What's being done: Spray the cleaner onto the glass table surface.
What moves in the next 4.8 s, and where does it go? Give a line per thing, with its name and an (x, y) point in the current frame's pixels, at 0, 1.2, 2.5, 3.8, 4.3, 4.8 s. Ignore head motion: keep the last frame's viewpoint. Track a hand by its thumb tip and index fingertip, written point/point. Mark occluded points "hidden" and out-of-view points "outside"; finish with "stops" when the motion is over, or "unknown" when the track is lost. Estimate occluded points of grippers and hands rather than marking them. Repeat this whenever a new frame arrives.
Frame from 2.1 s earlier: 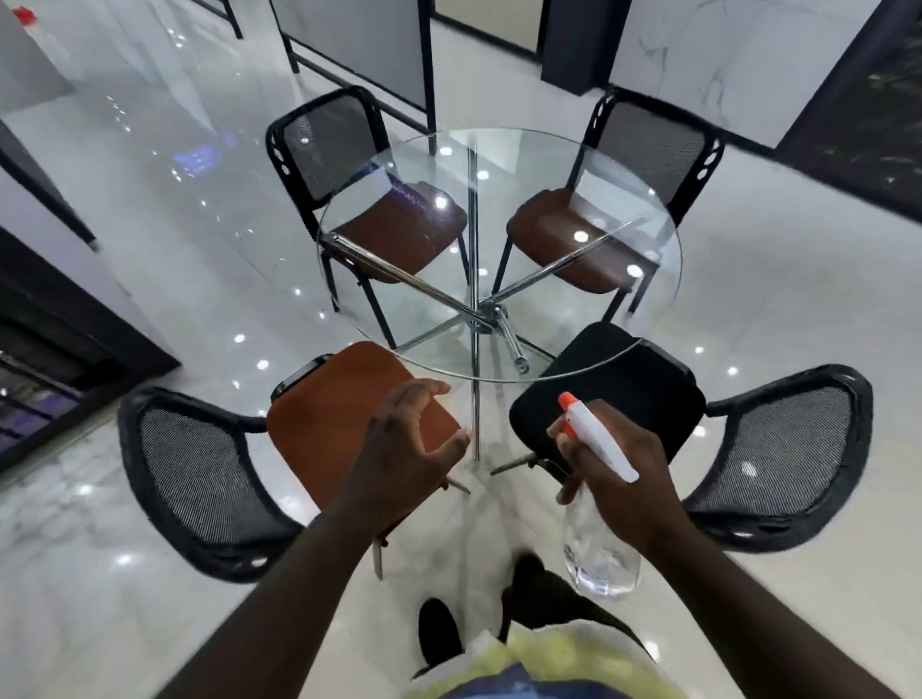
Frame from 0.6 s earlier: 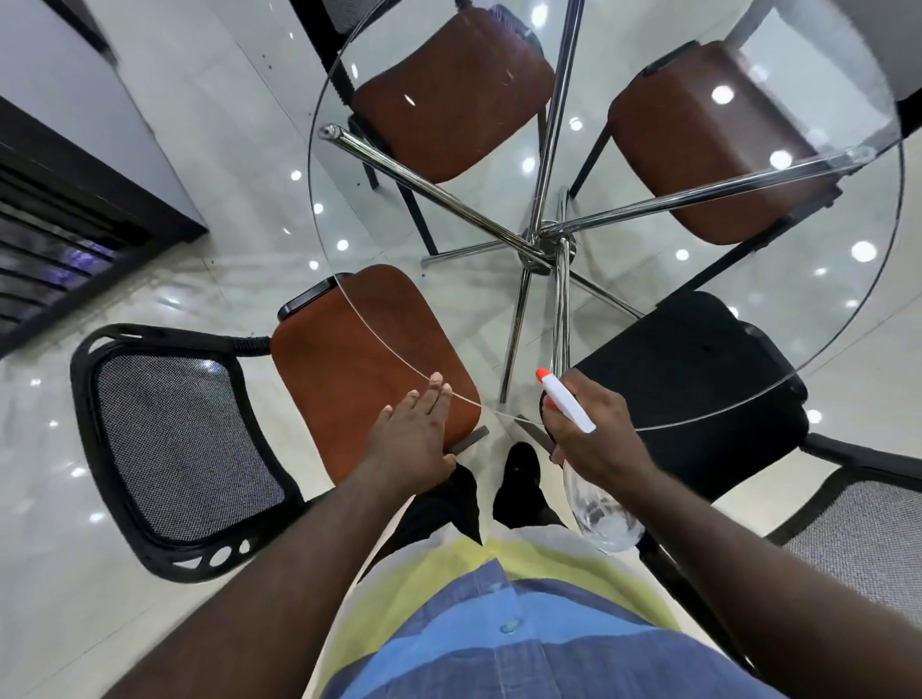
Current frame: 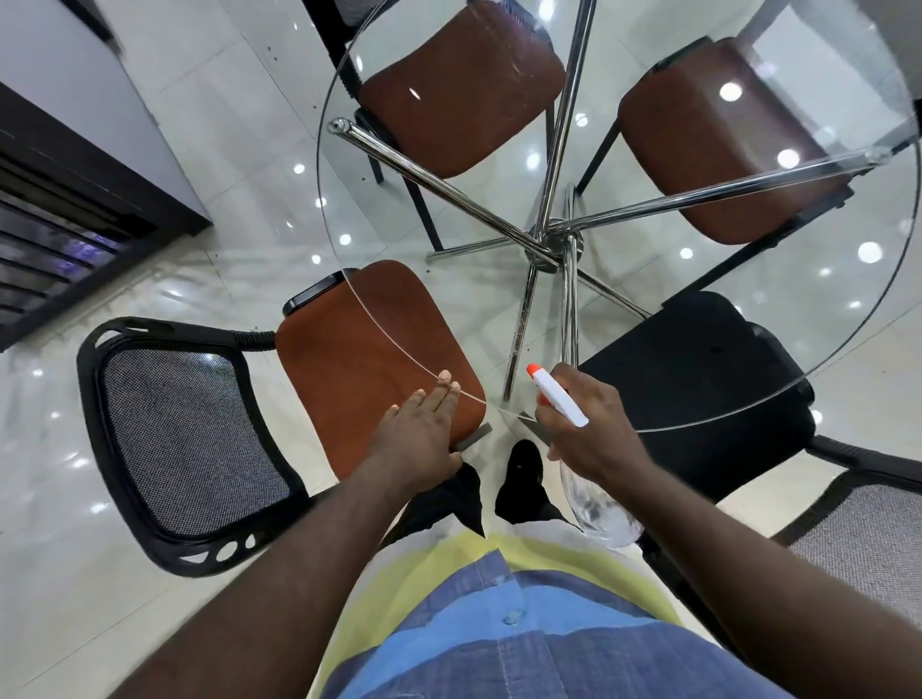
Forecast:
clear spray bottle with white and red nozzle: (589, 466) (496, 348) (461, 379) (600, 412) (627, 421) (673, 510)
left hand: (462, 449)/(454, 377) (397, 371)/(405, 332) (384, 370)/(404, 334) (432, 420)/(443, 360) (446, 420)/(443, 358) (452, 428)/(445, 358)
right hand: (542, 405)/(548, 406) (467, 285)/(469, 278) (437, 312)/(436, 305) (586, 344)/(580, 337) (610, 355)/(612, 356) (647, 437)/(648, 442)

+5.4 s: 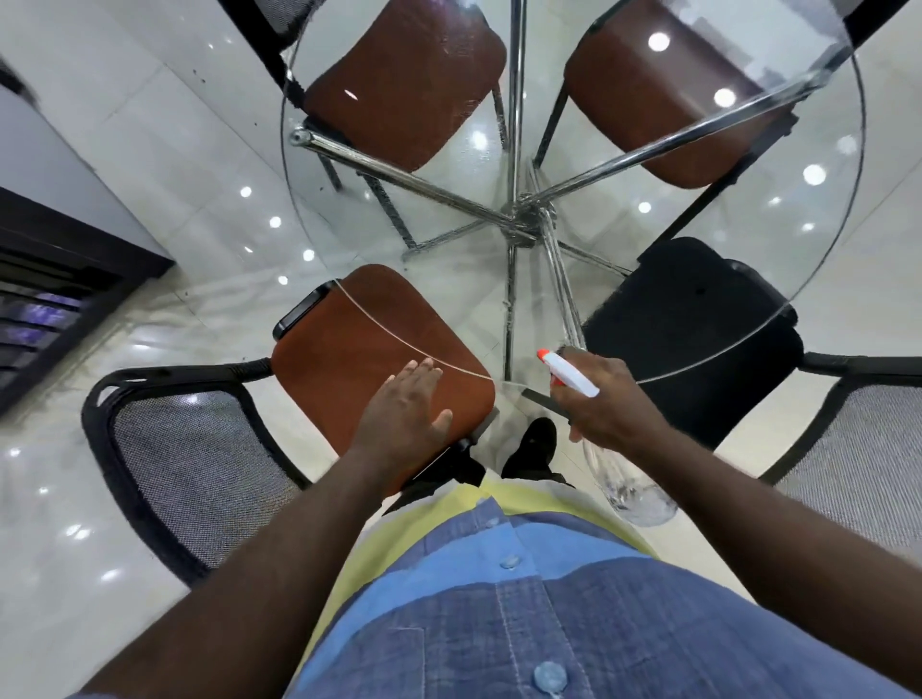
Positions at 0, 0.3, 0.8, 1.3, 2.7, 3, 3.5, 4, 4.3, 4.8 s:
clear spray bottle with white and red nozzle: (612, 447) (527, 416) (578, 427) (726, 451) (818, 356) (836, 402) (819, 424) (808, 357) (736, 342) (711, 399)
left hand: (445, 409)/(433, 363) (406, 405)/(396, 360) (434, 373)/(433, 340) (538, 362)/(537, 320) (593, 364)/(583, 325) (605, 359)/(595, 322) (613, 356)/(605, 315) (596, 354)/(585, 314) (563, 371)/(548, 332) (526, 386)/(517, 341)
right hand: (553, 386)/(556, 391) (474, 362)/(477, 363) (534, 370)/(535, 367) (685, 387)/(690, 387) (786, 291)/(795, 291) (801, 335)/(808, 333) (773, 360)/(779, 358) (762, 294)/(761, 289) (687, 290)/(687, 285) (662, 342)/(664, 339)

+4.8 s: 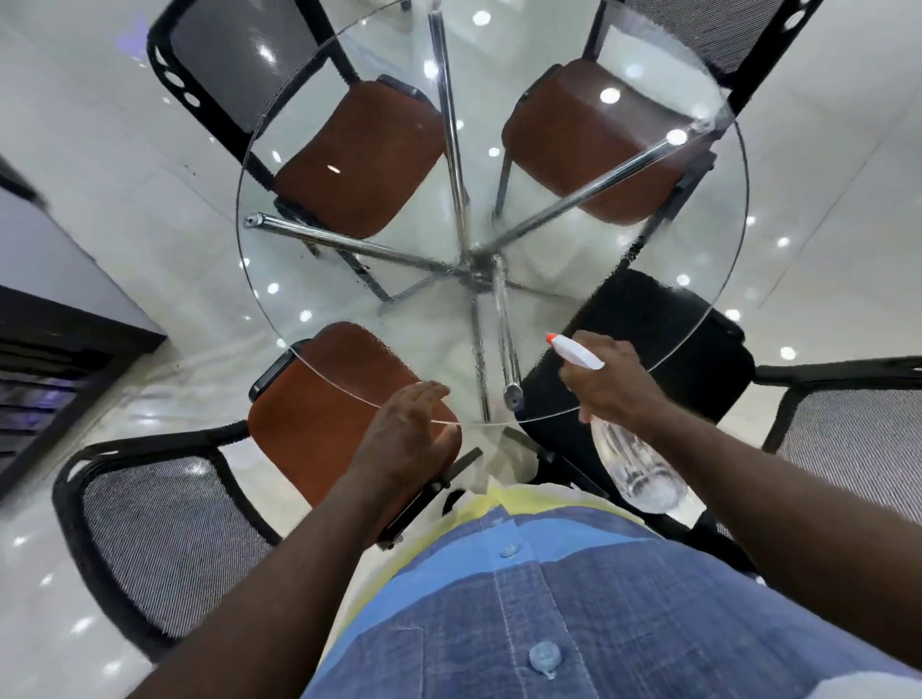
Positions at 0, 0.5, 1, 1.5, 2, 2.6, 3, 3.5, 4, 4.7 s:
clear spray bottle with white and red nozzle: (619, 429) (615, 544) outside outside hidden outside outside outside outside outside
left hand: (450, 429)/(444, 387) (465, 466)/(476, 420) (717, 593)/(768, 527) outside outside outside outside outside outside outside/(905, 86)
right hand: (572, 378)/(572, 376) (605, 491)/(603, 474) outside unknown

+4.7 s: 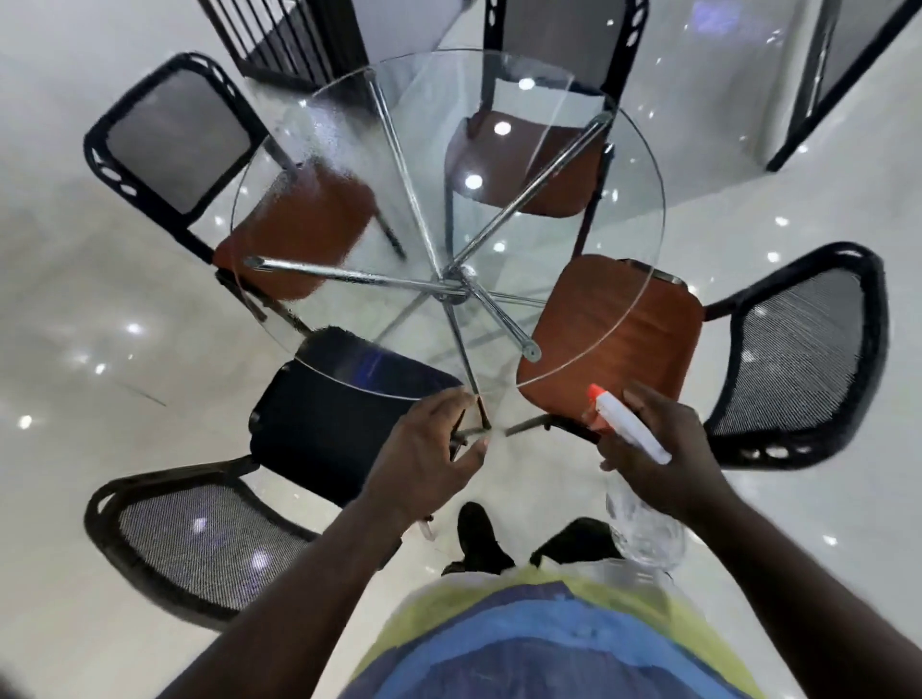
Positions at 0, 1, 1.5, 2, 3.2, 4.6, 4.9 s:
clear spray bottle with white and red nozzle: (638, 486) (612, 330) (609, 332) (572, 324) (666, 346) (684, 339) (666, 324)
left hand: (484, 442)/(472, 393) (495, 423)/(463, 381) (506, 426)/(464, 380) (504, 428)/(464, 382) (501, 423)/(460, 385) (526, 401)/(502, 373) (526, 406)/(501, 372)
right hand: (606, 441)/(600, 423) (551, 308)/(552, 310) (546, 328)/(549, 321) (518, 315)/(517, 314) (607, 328)/(612, 326) (628, 316)/(626, 310) (613, 299)/(615, 292)

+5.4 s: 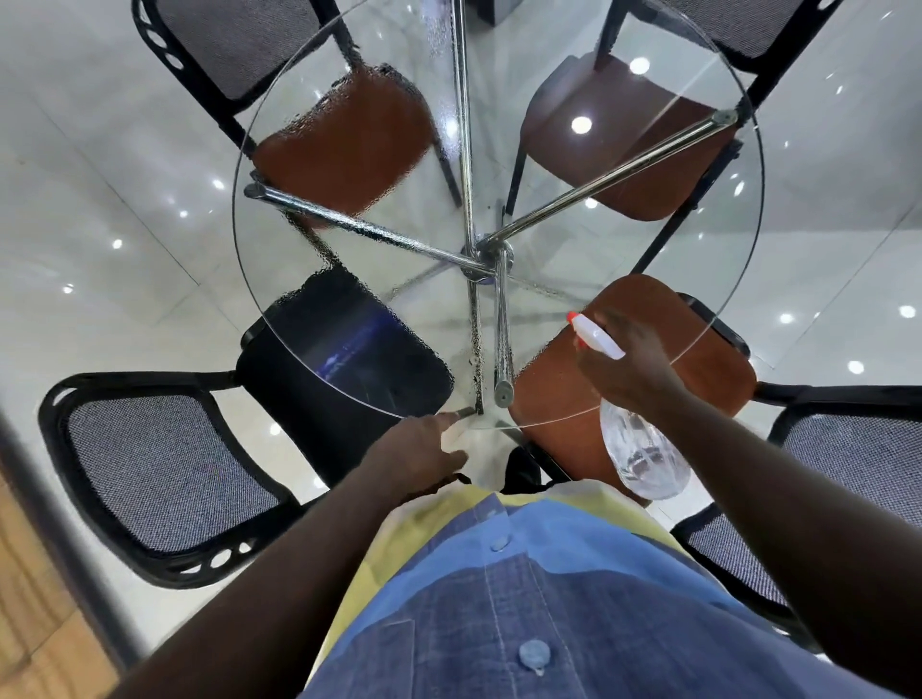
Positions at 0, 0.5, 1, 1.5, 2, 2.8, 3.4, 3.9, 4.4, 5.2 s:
clear spray bottle with white and red nozzle: (630, 411) (615, 363) (660, 385) (699, 462) (656, 470) (526, 406) (482, 491) (646, 669) outside outside
left hand: (462, 453)/(459, 411) (458, 409)/(441, 360) (471, 403)/(458, 357) (481, 421)/(472, 371) (466, 432)/(456, 379) (381, 414)/(374, 359) (352, 415)/(362, 361) (541, 478)/(594, 413) outside outside
right hand: (585, 351)/(589, 340) (566, 301)/(570, 297) (624, 317)/(622, 298) (651, 394)/(653, 371) (603, 409)/(609, 404) (481, 345)/(486, 342) (463, 414)/(479, 412) (720, 657)/(745, 644) outside outside

